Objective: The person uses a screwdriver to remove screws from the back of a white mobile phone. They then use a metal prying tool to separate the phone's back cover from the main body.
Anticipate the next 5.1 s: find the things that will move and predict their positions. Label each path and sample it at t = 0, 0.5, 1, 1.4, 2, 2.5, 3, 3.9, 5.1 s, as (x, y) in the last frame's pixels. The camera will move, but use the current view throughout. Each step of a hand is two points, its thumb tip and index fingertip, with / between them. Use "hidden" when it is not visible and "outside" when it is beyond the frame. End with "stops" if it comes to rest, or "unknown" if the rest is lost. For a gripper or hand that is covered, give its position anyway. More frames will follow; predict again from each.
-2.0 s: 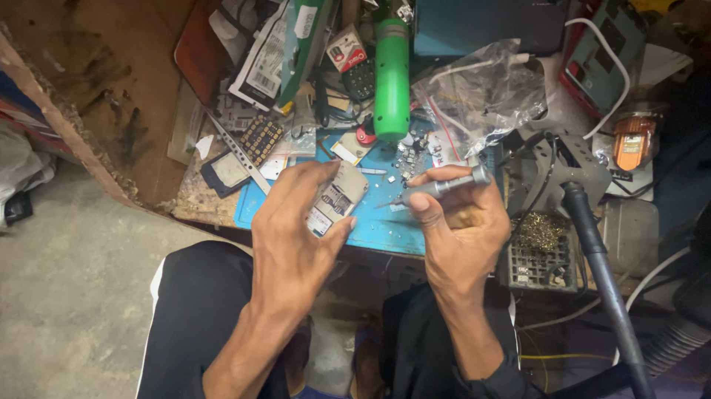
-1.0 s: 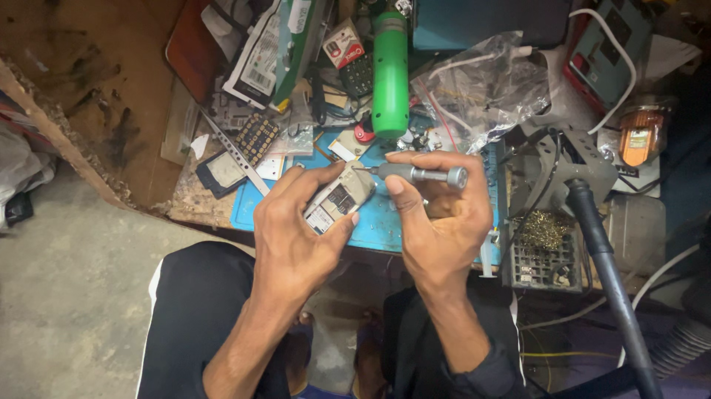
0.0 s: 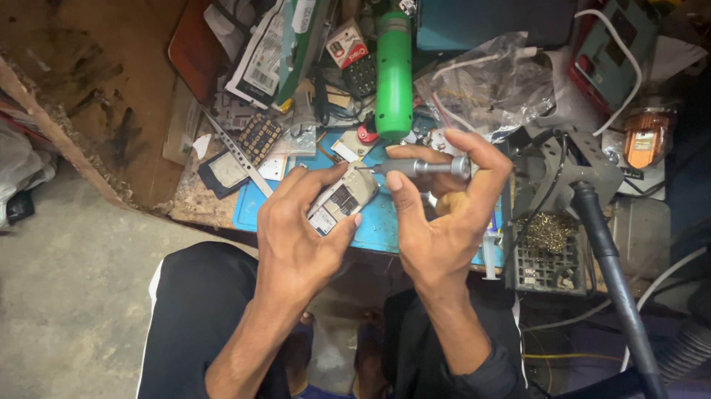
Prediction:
silver precision screwdriver: (417, 167) (403, 155) (403, 154) (408, 152) (408, 149) (402, 145) (404, 151) (397, 150) (397, 148)
right hand: (393, 180)/(449, 147) (380, 151)/(417, 125) (377, 154)/(411, 115) (374, 155)/(413, 110) (378, 147)/(416, 98) (376, 147)/(403, 103) (383, 145)/(410, 107) (371, 161)/(406, 112) (379, 159)/(418, 104)

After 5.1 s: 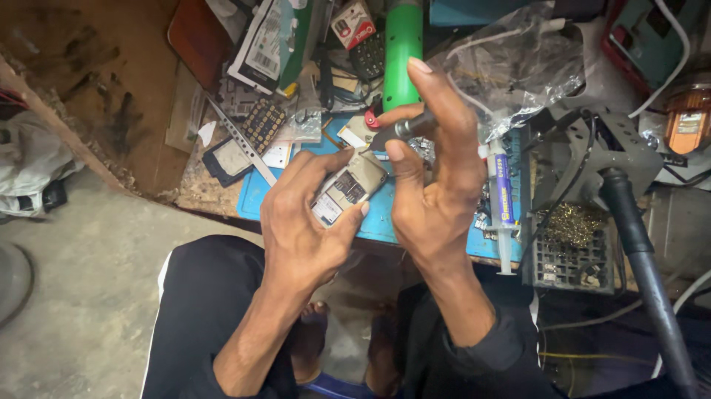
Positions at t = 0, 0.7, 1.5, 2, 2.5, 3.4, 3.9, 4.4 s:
silver precision screwdriver: (403, 130) (410, 129) (415, 127) (415, 131) (411, 133) (422, 127) (405, 136) (404, 136)
right hand: (382, 142)/(426, 79) (369, 140)/(423, 88) (389, 129)/(430, 86) (385, 133)/(429, 92) (387, 138)/(425, 99) (395, 132)/(442, 83) (372, 145)/(415, 94) (378, 145)/(421, 96)

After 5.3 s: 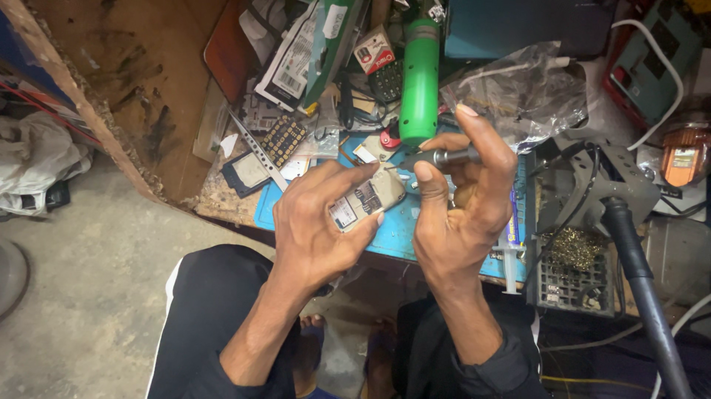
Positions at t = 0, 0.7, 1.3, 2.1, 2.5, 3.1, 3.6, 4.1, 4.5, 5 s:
silver precision screwdriver: (437, 158) (436, 159) (434, 156) (434, 150) stops
right hand: (414, 160)/(463, 124) (414, 161)/(463, 125) (399, 162)/(454, 120) (402, 146)/(442, 113) (404, 146)/(451, 103) (413, 154)/(450, 103) (405, 148)/(438, 98) (409, 148)/(442, 103) (394, 150)/(441, 104) (407, 150)/(427, 119)

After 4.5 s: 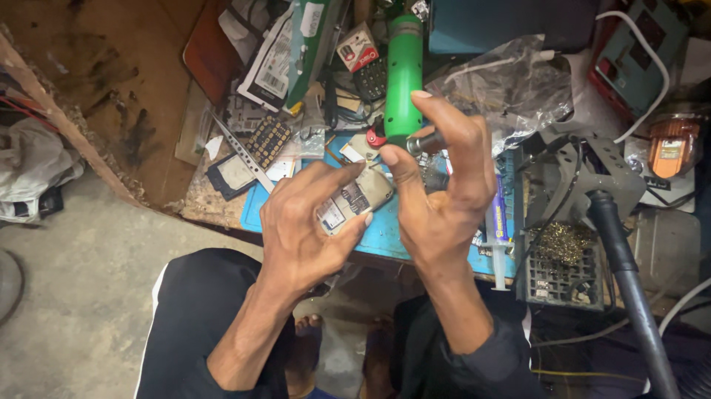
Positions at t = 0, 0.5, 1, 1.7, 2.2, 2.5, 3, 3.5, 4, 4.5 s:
silver precision screwdriver: (414, 145) (414, 144) (420, 154) (422, 139) (420, 138) (421, 141) (423, 144) (420, 144) (400, 142) (392, 139)
right hand: (376, 150)/(420, 102) (388, 149)/(407, 117) (384, 156)/(400, 122) (406, 140)/(454, 95) (404, 144)/(439, 98) (407, 145)/(444, 102) (399, 142)/(442, 100) (393, 145)/(428, 101) (372, 142)/(398, 95) (365, 151)/(381, 101)

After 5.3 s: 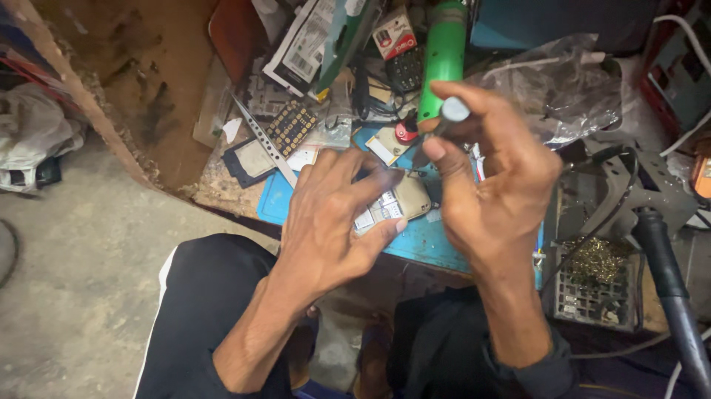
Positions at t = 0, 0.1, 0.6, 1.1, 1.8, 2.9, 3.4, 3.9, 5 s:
right hand: (425, 132)/(441, 88) (426, 146)/(436, 87) (418, 135)/(450, 89) (408, 131)/(438, 88) (427, 131)/(448, 78) (401, 130)/(436, 79) (419, 138)/(425, 90) (417, 128)/(433, 85) (432, 130)/(443, 74)

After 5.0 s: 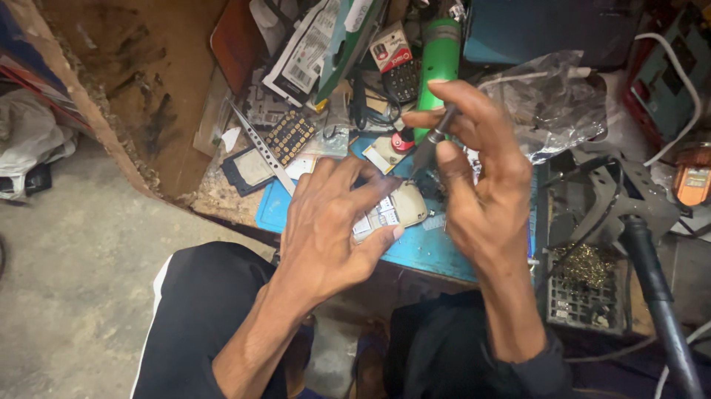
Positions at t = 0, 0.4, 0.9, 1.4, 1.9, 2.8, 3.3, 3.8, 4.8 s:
white mobile phone: (386, 214) (388, 212) (389, 210) (389, 212) (389, 212) (390, 213) (345, 183) (344, 171) (365, 169)
silver precision screwdriver: (435, 136) (438, 139) (449, 139) (438, 141) (440, 136) (461, 143) (515, 176) (496, 174) (502, 186)
left hand: (397, 236)/(394, 185) (400, 235)/(395, 183) (401, 235)/(396, 182) (400, 235)/(394, 187) (400, 236)/(396, 186) (397, 243)/(401, 185) (357, 161)/(351, 137) (372, 186)/(334, 133) (398, 206)/(344, 113)
right hand: (428, 141)/(438, 88) (434, 142)/(443, 94) (438, 146)/(461, 94) (437, 146)/(437, 97) (421, 137)/(441, 91) (450, 142)/(486, 98) (522, 166)/(582, 120) (492, 171)/(566, 137) (500, 172)/(571, 152)

